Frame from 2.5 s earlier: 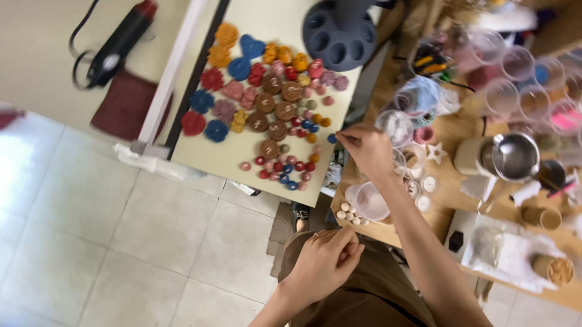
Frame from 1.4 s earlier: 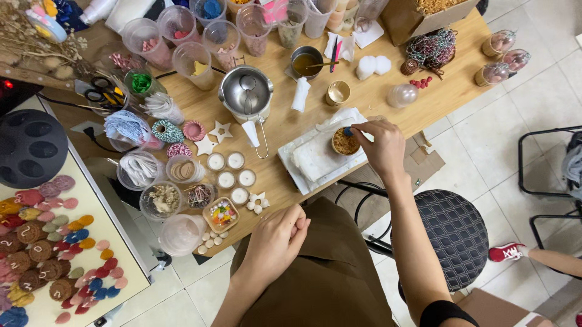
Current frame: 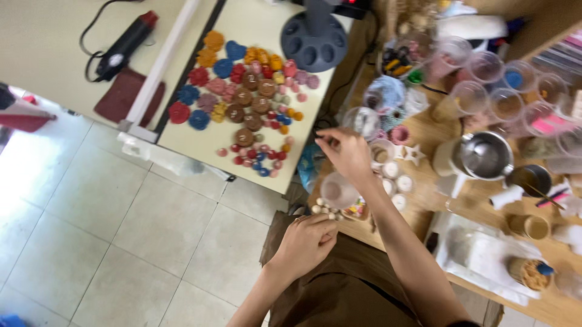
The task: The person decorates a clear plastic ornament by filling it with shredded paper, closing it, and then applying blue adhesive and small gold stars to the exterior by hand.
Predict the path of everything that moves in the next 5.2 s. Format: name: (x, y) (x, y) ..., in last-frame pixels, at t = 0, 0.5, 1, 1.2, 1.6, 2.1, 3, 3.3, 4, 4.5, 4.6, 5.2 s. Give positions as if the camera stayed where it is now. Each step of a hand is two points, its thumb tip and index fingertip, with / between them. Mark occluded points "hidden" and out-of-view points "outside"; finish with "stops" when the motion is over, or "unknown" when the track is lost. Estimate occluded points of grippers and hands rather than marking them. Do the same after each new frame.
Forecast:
small blue wax berry: (286, 121) (290, 121) (364, 149) (460, 216) (567, 318) (561, 304) (545, 293) (525, 286) (533, 290) (515, 277) (514, 295) (514, 295)
left hand: (334, 237)/(325, 237) (288, 225)/(276, 229) (336, 229)/(324, 227) (372, 247)/(356, 240) (456, 315)/(445, 306) outside outside (447, 308)/(438, 305) (451, 301)/(440, 292) (472, 299)/(461, 293) (467, 296)/(458, 291) (342, 261)/(336, 260)
right hand: (321, 142)/(322, 134) (295, 121)/(294, 115) (373, 156)/(375, 148) (470, 229)/(472, 222) outside/(581, 326) (570, 312)/(575, 308) (545, 300)/(557, 293) (534, 286)/(543, 281) (555, 303)/(559, 295) (535, 290)/(544, 283) (537, 290)/(548, 285) (399, 171)/(400, 158)

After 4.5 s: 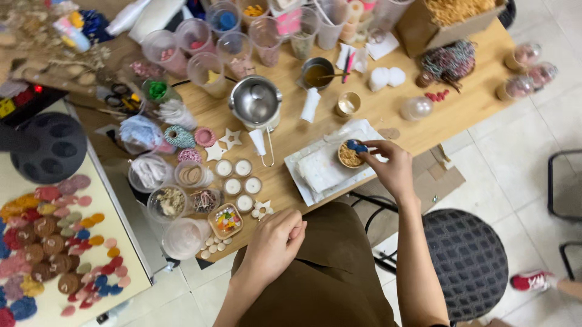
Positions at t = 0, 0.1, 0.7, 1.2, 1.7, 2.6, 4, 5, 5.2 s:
small blue wax berry: (361, 148) (378, 164) stops
small blue wax berry: (83, 234) (83, 234) (83, 234) (83, 234) (82, 242) (378, 216) (393, 182) (386, 188) (386, 188)
left hand: (304, 225)/(288, 233) (299, 227)/(285, 235) (201, 303)/(194, 308) outside outside (268, 313)/(246, 316) (376, 212)/(387, 182) (369, 206)/(384, 179) (368, 207)/(383, 179)
right hand: (362, 154)/(365, 142) (362, 153)/(366, 141) (166, 197)/(158, 186) (81, 245)/(68, 244) (84, 241)/(76, 239) (386, 225)/(390, 217) (409, 177)/(411, 166) (409, 169)/(404, 157) (413, 170)/(407, 158)

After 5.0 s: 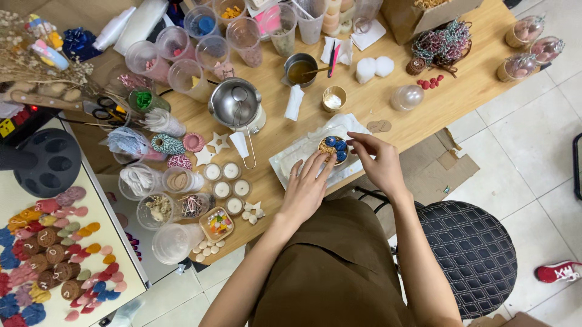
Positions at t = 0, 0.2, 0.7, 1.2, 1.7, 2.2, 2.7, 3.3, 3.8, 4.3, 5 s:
small blue wax berry: (99, 286) (99, 286) (99, 286) (99, 286) (95, 297) (85, 313) (208, 264) (332, 191) (324, 183) stops
small blue wax berry: (102, 296) (102, 296) (102, 296) (102, 296) (102, 296) (102, 296) hidden hidden (227, 249) (287, 233) (337, 192)
left hand: (323, 185)/(332, 156) (321, 185)/(330, 156) (278, 224)/(280, 212) (145, 296)/(141, 285) outside outside (90, 324)/(86, 319) (100, 291)/(98, 286) (219, 264)/(219, 256) (287, 243)/(285, 236) (342, 200)/(341, 197)
right hand: (355, 144)/(351, 132) (358, 144)/(353, 132) (328, 154)/(327, 141) (129, 261)/(117, 252) (74, 314)/(69, 311) outside/(55, 326) (186, 287)/(187, 278) (328, 204)/(332, 198) (326, 190)/(327, 185) (330, 190)/(333, 184) (381, 201)/(382, 194)

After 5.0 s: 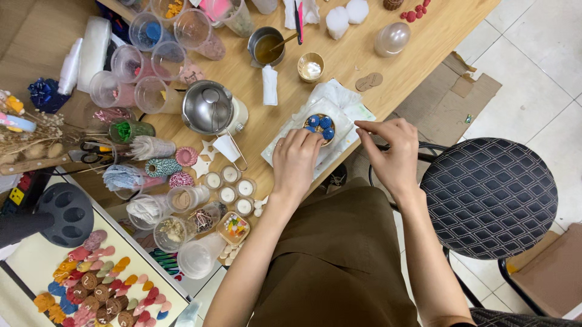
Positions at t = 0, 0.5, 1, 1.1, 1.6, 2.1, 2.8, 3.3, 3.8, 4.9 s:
round brown paper tag: (374, 80) (374, 80) (374, 80) (374, 80) (374, 80) (349, 86) (319, 107) (310, 125) (308, 127) (310, 122)
left hand: (321, 143)/(318, 140) (322, 145)/(319, 142) (306, 156)/(278, 121) (305, 155)/(273, 119) (295, 160)/(266, 131) (298, 142)/(265, 121) (322, 144)/(281, 113) (323, 147)/(284, 114) (323, 147)/(284, 115) (328, 143)/(286, 113)
right hand: (359, 132)/(358, 124) (355, 117)/(353, 110) (382, 105)/(383, 90) (383, 111)/(385, 95) (372, 83)/(378, 63) (346, 90)/(348, 79) (321, 106)/(317, 96) (313, 122)/(314, 116) (311, 125)/(311, 118) (315, 118)/(315, 111)

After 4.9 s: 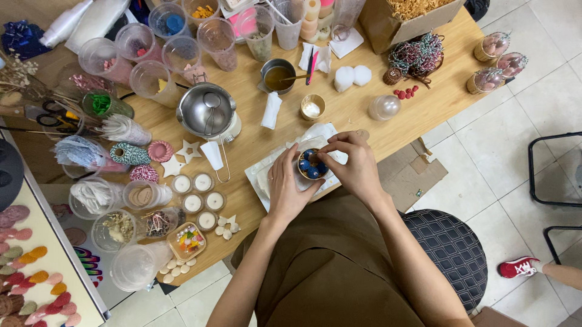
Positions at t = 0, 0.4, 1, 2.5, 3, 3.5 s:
round brown paper tag: (315, 159) (316, 162) (316, 162) (328, 160) stops
clear plastic dome lid: (385, 107) (385, 107) (385, 107) (390, 110) (403, 96) (367, 156)
left hand: (324, 183)/(294, 144) (322, 181)/(294, 143) (322, 182)/(296, 143) (326, 193)/(302, 151) (317, 189)/(293, 150) (368, 199)/(338, 124)
right hand: (322, 157)/(323, 150) (323, 160)/(322, 151) (323, 161)/(324, 153) (381, 122)/(401, 88) (390, 102)/(404, 85) (370, 182)/(358, 129)

